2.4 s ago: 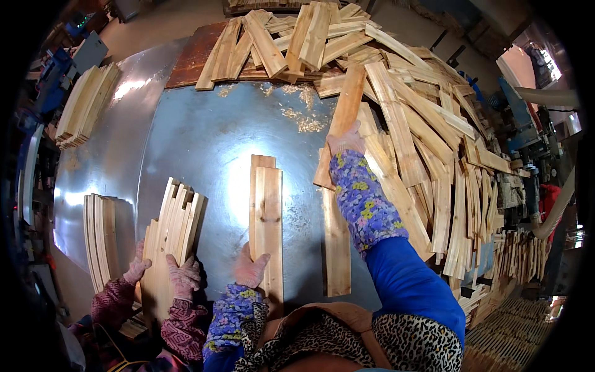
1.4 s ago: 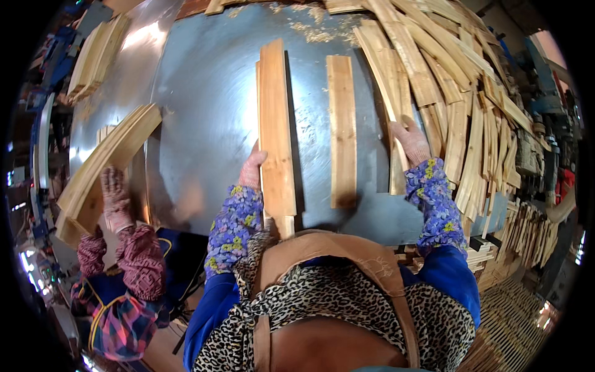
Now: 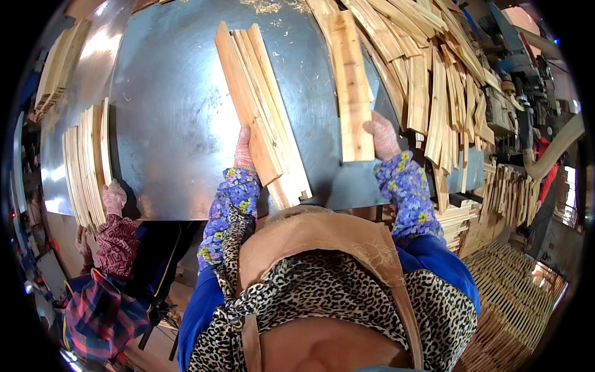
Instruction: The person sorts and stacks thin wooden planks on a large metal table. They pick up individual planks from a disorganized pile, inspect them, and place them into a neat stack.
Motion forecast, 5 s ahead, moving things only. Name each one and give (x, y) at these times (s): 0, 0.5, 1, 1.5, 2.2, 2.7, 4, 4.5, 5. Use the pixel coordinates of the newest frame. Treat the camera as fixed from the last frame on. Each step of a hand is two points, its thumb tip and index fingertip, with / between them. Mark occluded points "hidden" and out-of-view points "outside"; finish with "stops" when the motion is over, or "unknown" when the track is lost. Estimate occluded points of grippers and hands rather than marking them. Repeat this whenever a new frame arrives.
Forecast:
stack of wooden planks: (274, 121) (262, 112) (221, 105) (225, 126) (176, 126) (176, 126) (183, 143) (172, 153) (174, 156)
knotty wooden plank: (351, 86) (252, 88) (229, 97) hidden hidden hidden hidden hidden hidden
pair of pale wooden planks: (324, 23) (338, 41) (272, 91) (244, 112) (194, 109) (194, 109) hidden hidden hidden
knotty wooden plank: hidden hidden hidden hidden (291, 6) (253, 34) (257, 95) (207, 102) (212, 105)
pair of wooden planks: hidden hidden hidden hidden hidden hidden (351, 29) (351, 29) (320, 17)
left hand: (244, 125)/(268, 123) (254, 124)/(255, 121) (241, 151)/(207, 138) (211, 151)/(214, 144) (232, 145)/(215, 124) (278, 75)/(275, 74) (211, 179)/(202, 159) (233, 183)/(212, 159) (215, 185)/(205, 155)
right hand: (362, 125)/(356, 112) (338, 87)/(363, 64) (280, 130)/(280, 117) (256, 123)/(256, 126) (323, 41)/(329, 17) outside (260, 99)/(252, 100) (229, 140)/(224, 136) (357, 40)/(366, 31)

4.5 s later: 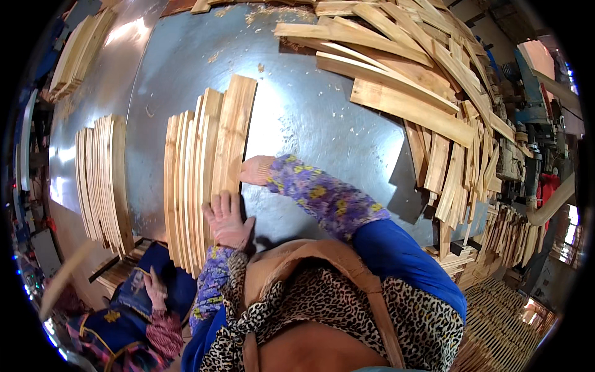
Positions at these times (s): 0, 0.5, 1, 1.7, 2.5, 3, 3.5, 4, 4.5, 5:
stack of wooden planks: (191, 177) (191, 177) (191, 177) (191, 177) (205, 180) (205, 173) (205, 173) (207, 171) (208, 180) (209, 183)
knotty wooden plank: (232, 135) (237, 138) (237, 137) (219, 152) hidden hidden hidden hidden hidden hidden
pair of wooden planks: (386, 79) (358, 63) (274, 150) (239, 170) (226, 169) (239, 173) (239, 173) hidden hidden hidden
short wooden plank: (412, 110) (412, 110) (412, 110) (412, 110) (412, 110) (376, 99) (280, 119) (244, 149) (242, 174) hidden
light wooden plank: hidden hidden hidden hidden hidden (360, 41) (360, 41) (336, 80) (283, 155) (246, 156)
orange-brown wooden plank: hidden hidden hidden hidden hidden hidden hidden hidden (349, 106) (290, 146)
left hand: (251, 221)/(233, 195) (233, 219)/(227, 190) (236, 221)/(224, 184) (227, 206)/(226, 195) (224, 223)/(202, 200) (293, 194)/(279, 169) (284, 179)/(270, 172) (245, 203)/(227, 187) (279, 201)/(276, 193) (234, 223)/(224, 214)
right hand: (251, 177)/(246, 170) (392, 93)/(400, 82) (282, 156)/(270, 175) (241, 190)/(262, 175) (229, 216)/(235, 186) (403, 126)/(409, 114) (348, 28)/(374, 15) (363, 115)/(370, 100) (367, 124)/(369, 101) (287, 140)/(287, 143)

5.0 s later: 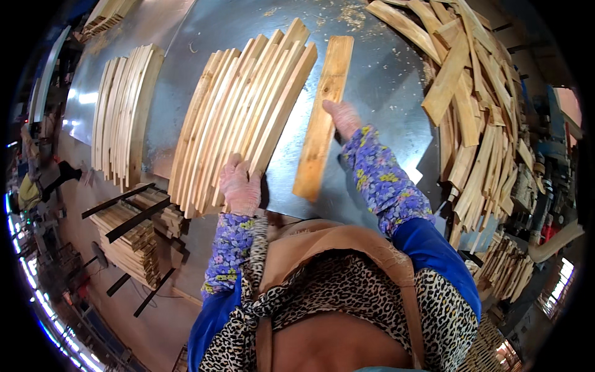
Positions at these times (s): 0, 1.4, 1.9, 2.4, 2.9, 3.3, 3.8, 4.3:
stack of wooden planks: (240, 126) (226, 44) stops
orange-brown wooden plank: (323, 116) outside stops
wide wooden plank: hidden (441, 78) (351, 57) (324, 46) (353, 26) hidden hidden hidden
knotty wooden plank: (446, 79) (446, 79) (445, 86) (378, 107) (377, 112) (378, 84) (312, 94) (324, 75)
orange-tinted wooden plank: hidden hidden hidden (393, 44) (393, 44) (393, 44) (386, 63) (356, 59)
left hand: (255, 174)/(246, 163) (431, 97)/(425, 98) (337, 100)/(337, 97) (323, 97)/(323, 92) (342, 45)/(337, 51) (363, 99)/(361, 93) (300, 127)/(292, 121) (320, 148)/(303, 115)
right hand: (327, 102)/(324, 107) (354, 145)/(354, 143) (433, 115)/(447, 107) (356, 125)/(351, 123) (376, 112)/(374, 111) (386, 85)/(370, 90) (356, 102)/(349, 91) (373, 89)/(375, 67)

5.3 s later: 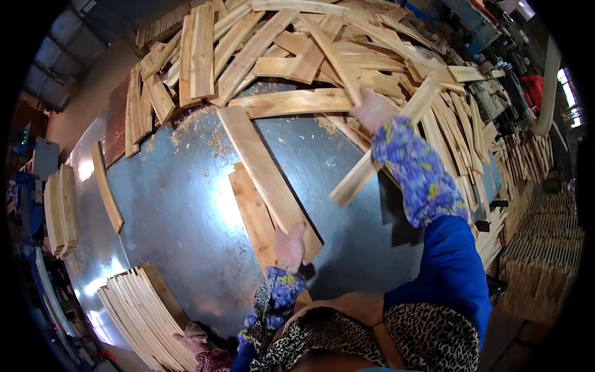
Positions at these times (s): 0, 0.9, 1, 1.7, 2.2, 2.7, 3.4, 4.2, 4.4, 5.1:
knotty wooden plank: (253, 219) (253, 219) (253, 219) (262, 220) (265, 241) stops
wide brown wooden plank: (270, 177) (263, 190) (256, 207) (281, 203) (179, 211) (117, 195) stops
smooth wooden plank: (335, 60) (363, 169) (349, 179) (297, 198) (304, 201) (279, 204) (101, 158) (122, 173) stops
pale grained wooden plank: hidden hidden hidden (344, 134) (344, 134) (344, 134) (336, 144) (351, 188) (377, 207) (358, 214)
pale wooden plank: hidden hidden hidden hidden hidden hidden (313, 90) (273, 70) (240, 85) (123, 162)
left hand: (301, 221)/(296, 215) (277, 249)/(274, 234) (275, 262)/(268, 249) (297, 259)/(288, 247) (199, 252)/(193, 246) (182, 209)/(171, 191) (126, 179)/(103, 176) (269, 131)/(255, 113) (231, 137)/(232, 124) (197, 149)/(187, 142)
right hand: (350, 112)/(361, 101) (359, 207)/(365, 192) (349, 220)/(356, 201) (291, 235)/(297, 209) (317, 233)/(302, 222) (297, 240)/(282, 230) (313, 154)/(322, 147) (364, 169)/(362, 165) (380, 200)/(378, 192) (362, 234)/(360, 228)

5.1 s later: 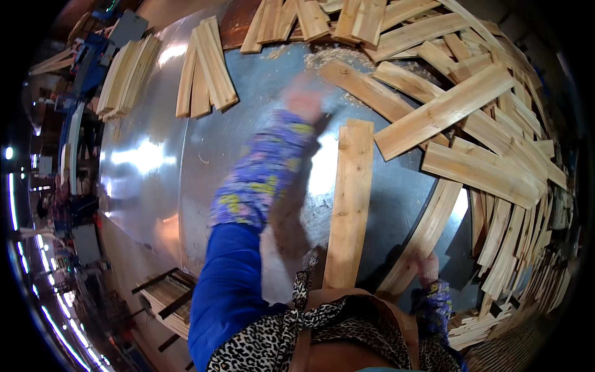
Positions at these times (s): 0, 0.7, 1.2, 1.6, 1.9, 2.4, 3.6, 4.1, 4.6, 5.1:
knotty wooden plank: (350, 205) (350, 205) (350, 205) (348, 214) (315, 212) (288, 205) (282, 205) (288, 217) (288, 210) (254, 235)
pale grained wooden plank: (426, 232) (439, 246) (386, 206) (308, 201) (308, 201) (308, 194) (316, 201) (313, 213) (314, 213) (306, 213)
light knotty wooden plank: (444, 110) (417, 104) (307, 116) (300, 195) (290, 197) (263, 201) (263, 189) (281, 204) (277, 191) (242, 218)
left hand: (328, 87)/(315, 75) (374, 124)/(366, 97) (310, 171)/(310, 155) (307, 247)/(302, 224) (296, 245)/(293, 220) (244, 174)/(230, 164) (291, 245)/(260, 226) (294, 237)/(294, 222) (299, 232)/(274, 216) (256, 254)/(232, 229)
right hand: (416, 251)/(416, 245) (439, 283)/(442, 274) (385, 232)/(387, 217) (354, 218)/(376, 204) (308, 218)/(330, 204) (325, 182)/(327, 157) (320, 204)/(328, 193) (317, 212)/(310, 210) (320, 215)/(316, 207) (315, 222)/(315, 203)

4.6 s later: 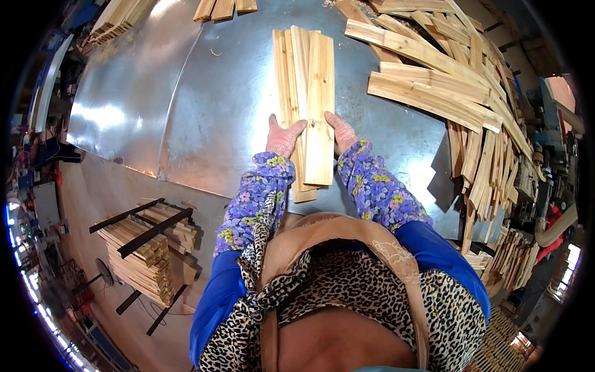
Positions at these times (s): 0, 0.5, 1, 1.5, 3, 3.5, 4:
knotty wooden plank: (293, 107) (258, 124) hidden hidden hidden hidden hidden
light knotty wooden plank: (282, 93) (244, 110) hidden hidden hidden hidden hidden
small stack of wooden planks: hidden (260, 119) (238, 101) (211, 115) stops
striped wooden plank: (426, 99) (426, 99) (426, 99) (431, 96) (240, 112) hidden hidden
long knotty wooden plank: hidden hidden (460, 60) (460, 60) (460, 60) (365, 20) (362, 103)
long pale wooden plank: hidden hidden hidden hidden (447, 106) (378, 45) (349, 59)
long wooden plank: hidden hidden hidden hidden (396, 52) (387, 61) (366, 91)
left hand: (305, 122)/(274, 116) (260, 138)/(232, 120) (244, 155)/(214, 133) (204, 175)/(186, 148) (300, 109)/(289, 94) (354, 88)/(345, 76) (327, 97)/(326, 99)
right hand: (325, 112)/(317, 111) (322, 115)/(319, 104) (266, 174)/(266, 148) (440, 107)/(439, 85) (443, 102)/(439, 104) (395, 83)/(412, 68) (363, 97)/(374, 88)

